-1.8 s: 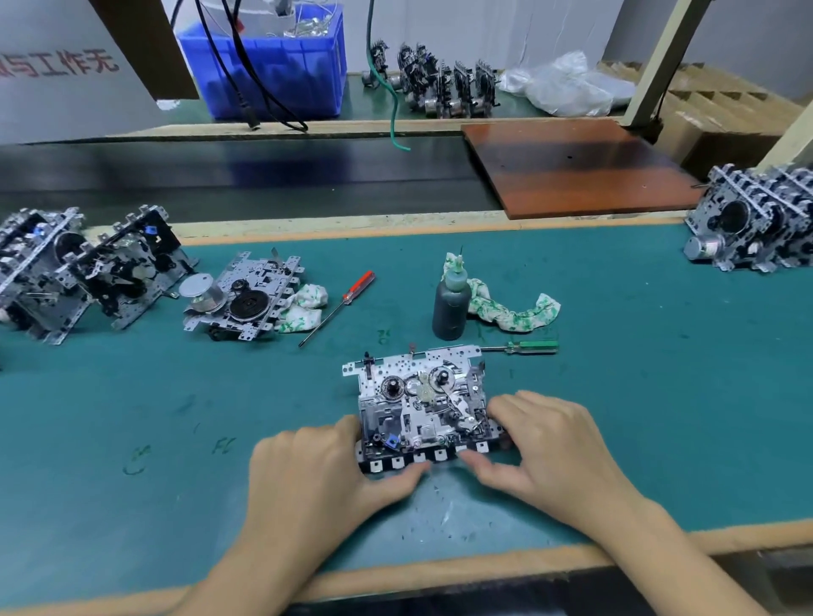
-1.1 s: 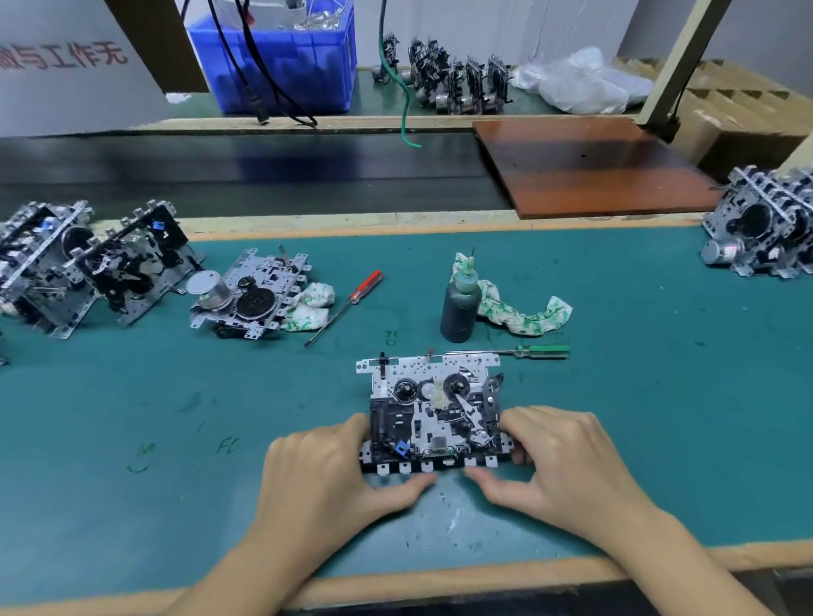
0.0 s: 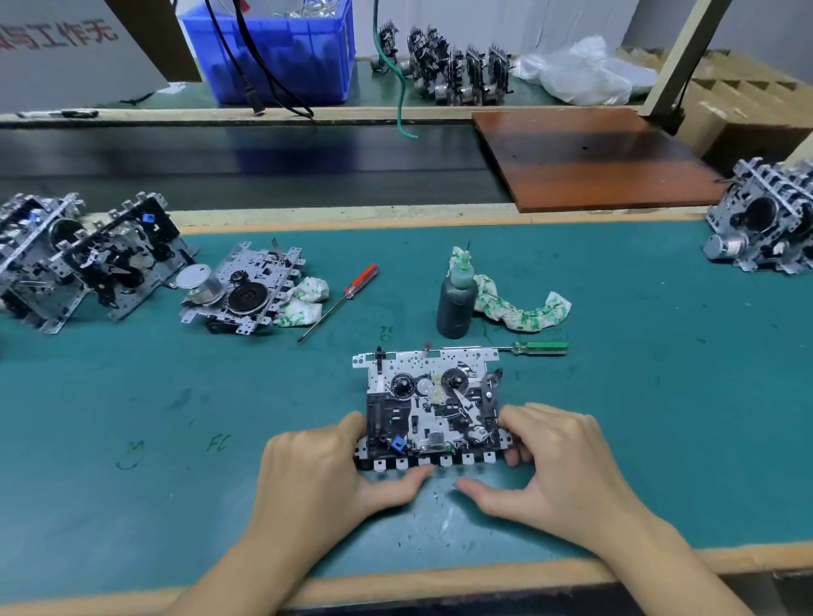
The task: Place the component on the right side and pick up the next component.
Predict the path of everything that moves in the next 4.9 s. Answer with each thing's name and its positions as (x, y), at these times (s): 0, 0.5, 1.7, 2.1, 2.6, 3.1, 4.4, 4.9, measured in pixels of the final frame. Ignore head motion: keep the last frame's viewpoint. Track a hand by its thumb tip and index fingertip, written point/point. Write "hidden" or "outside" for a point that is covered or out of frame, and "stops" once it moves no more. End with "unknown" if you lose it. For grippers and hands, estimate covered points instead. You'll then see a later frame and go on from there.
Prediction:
metal cassette mechanism: (432, 409) (436, 411) (433, 413) (433, 416) (431, 417) (437, 420) (450, 417) (453, 418)
left hand: (427, 469)/(349, 471) (428, 518)/(350, 471) (412, 448)/(340, 472) (423, 473)/(346, 471) (438, 471)/(345, 474) (437, 509)/(346, 489) (455, 389)/(457, 367) (467, 398)/(474, 399)
right hand: (455, 483)/(516, 459) (456, 477)/(522, 452) (461, 489)/(518, 463) (464, 472)/(519, 458) (461, 468)/(522, 465) (457, 474)/(524, 456) (456, 445)/(452, 386) (452, 443)/(456, 400)

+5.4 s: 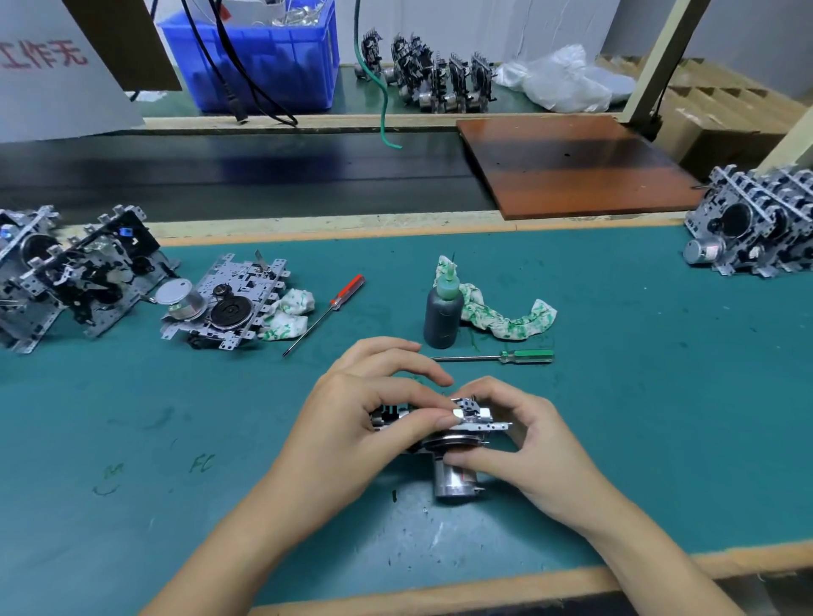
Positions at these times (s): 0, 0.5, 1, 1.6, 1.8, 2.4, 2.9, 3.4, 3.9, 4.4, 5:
metal cassette mechanism: (445, 434) (446, 432) (447, 435) (443, 436) (443, 437) (442, 434) (419, 438) (475, 434) (494, 442) (611, 446) (664, 264)
left hand: (452, 413)/(463, 414) (454, 411)/(464, 411) (455, 415)/(466, 411) (459, 415)/(468, 409) (452, 415)/(464, 405) (445, 399)/(464, 401) (372, 430)/(390, 418) (435, 397)/(445, 384) (462, 398)/(475, 391) (596, 388)/(608, 365) (649, 296)/(643, 283)
right hand: (440, 458)/(443, 414) (488, 452)/(480, 434) (441, 464)/(431, 422) (438, 461)/(437, 412) (439, 478)/(433, 407) (488, 459)/(466, 405) (493, 421)/(477, 399) (550, 377)/(541, 387) (569, 456)/(531, 445) (589, 412)/(674, 436) (677, 232)/(706, 263)

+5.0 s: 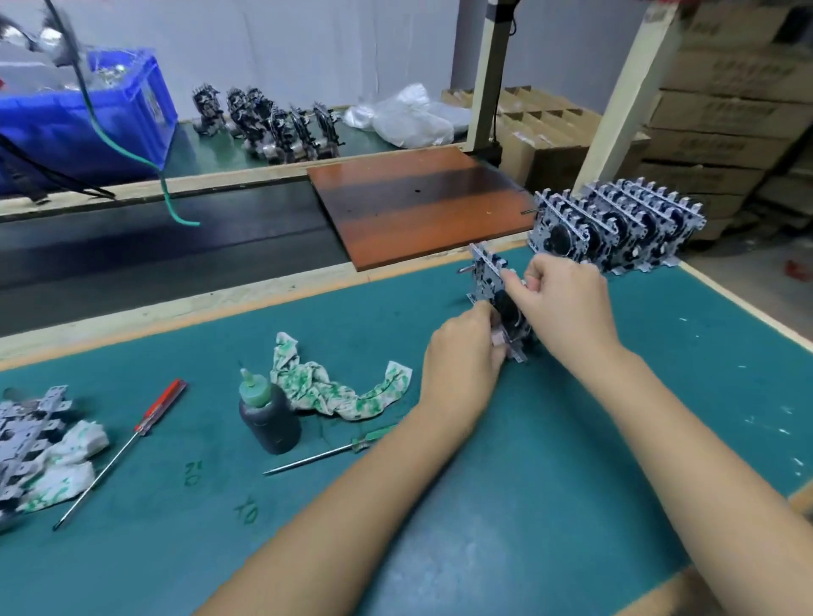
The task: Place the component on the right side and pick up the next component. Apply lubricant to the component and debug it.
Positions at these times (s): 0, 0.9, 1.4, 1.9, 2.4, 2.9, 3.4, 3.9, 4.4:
metal cassette mechanism: (500, 300) (522, 240) (518, 246) stops
metal cassette mechanism: (23, 438) (23, 438) (23, 438) (39, 453) (4, 477) (268, 543) stops
left hand: (496, 334)/(490, 320) (522, 276)/(509, 257) (69, 520)/(72, 508) outside outside (169, 583)/(173, 495) outside/(130, 492) outside/(180, 506) outside/(179, 504)
right hand: (504, 267)/(533, 295) (516, 209)/(543, 206) outside/(29, 520) outside outside (232, 526)/(243, 503) (261, 514)/(265, 477) (264, 502)/(267, 473) (212, 585)/(218, 472)

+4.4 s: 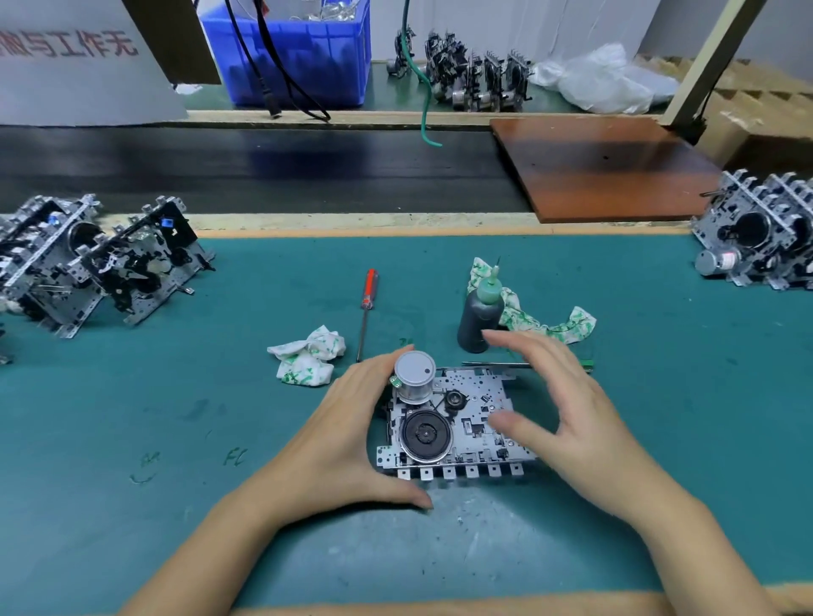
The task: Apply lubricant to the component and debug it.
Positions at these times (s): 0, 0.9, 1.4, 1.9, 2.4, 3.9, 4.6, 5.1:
metal cassette mechanism: (455, 420) (434, 404) (412, 390) (410, 389) (411, 389) (419, 395) (425, 395) (418, 394)
green-handled screwdriver: (582, 366) (582, 366) (520, 369) (551, 419) (547, 449) hidden (538, 397) (538, 401)
left hand: (440, 505)/(429, 356) (373, 372)/(414, 359) (366, 320)/(467, 348) (373, 327)/(451, 351) (379, 328)/(451, 355) (373, 328)/(457, 359) (375, 324)/(468, 365) (365, 325)/(473, 366)
right hand: (483, 409)/(474, 338) (461, 478)/(419, 391) (479, 378)/(486, 364) (480, 362)/(488, 383) (455, 393)/(475, 445) (454, 392)/(512, 450) (492, 399)/(483, 362) (502, 394)/(508, 371)

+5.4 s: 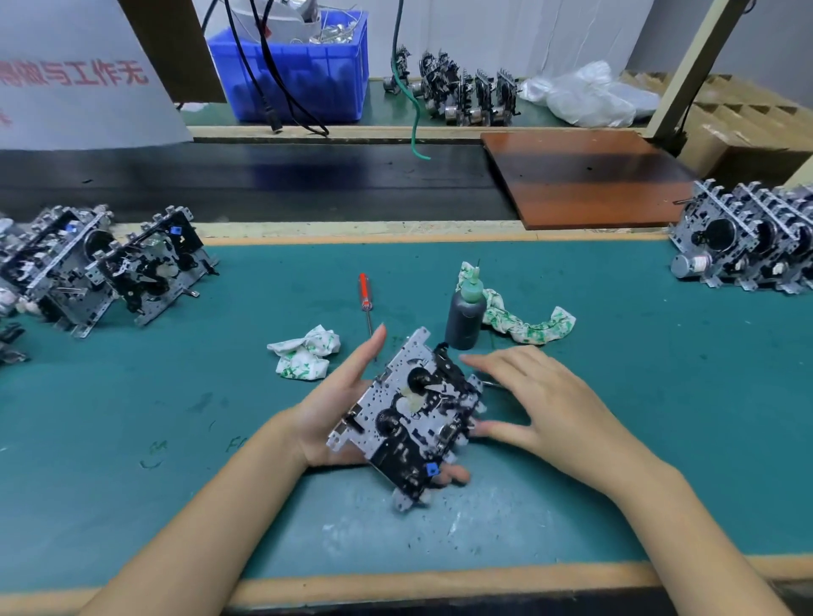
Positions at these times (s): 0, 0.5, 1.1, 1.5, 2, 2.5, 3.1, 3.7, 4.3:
metal cassette mechanism: (410, 417) (436, 399) (433, 390) (433, 392) (438, 392) (439, 394) stops
left hand: (405, 338)/(452, 396) (391, 381)/(351, 413) (429, 442)/(363, 449) (432, 441)/(363, 449) (433, 453)/(369, 447) (439, 458)/(371, 443) (421, 463)/(361, 456) (420, 458)/(354, 454) (441, 465)/(361, 456)
right hand: (464, 434)/(460, 366) (470, 448)/(515, 438) (464, 436)/(508, 427) (461, 437)/(508, 428) (464, 438)/(510, 426) (467, 435)/(514, 426) (474, 432)/(517, 426) (469, 443)/(513, 437) (467, 448)/(515, 437)

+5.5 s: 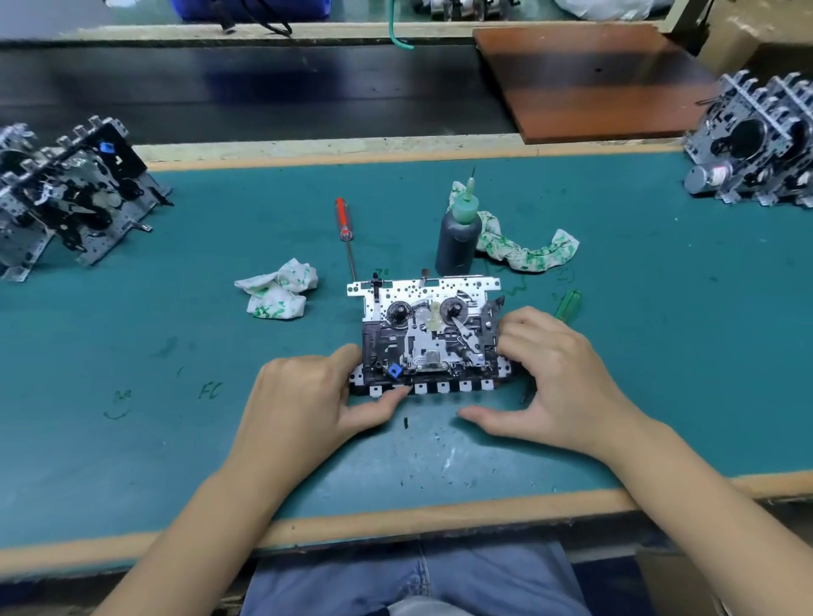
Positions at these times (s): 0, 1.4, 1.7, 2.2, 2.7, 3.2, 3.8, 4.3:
dark lubricant bottle with green nozzle: (459, 238) (459, 238) (459, 238) (456, 234) (540, 269) (598, 335) (560, 340) (555, 343)
left hand: (402, 389)/(342, 395) (428, 388)/(347, 394) (425, 385)/(355, 398) (428, 393)/(352, 409) stops
right hand: (455, 402)/(514, 378) (448, 386)/(508, 374) (461, 359)/(499, 352) (435, 246)/(446, 226) (533, 261)/(563, 238) (613, 307)/(579, 314) (553, 319)/(538, 328) (541, 319)/(537, 333)

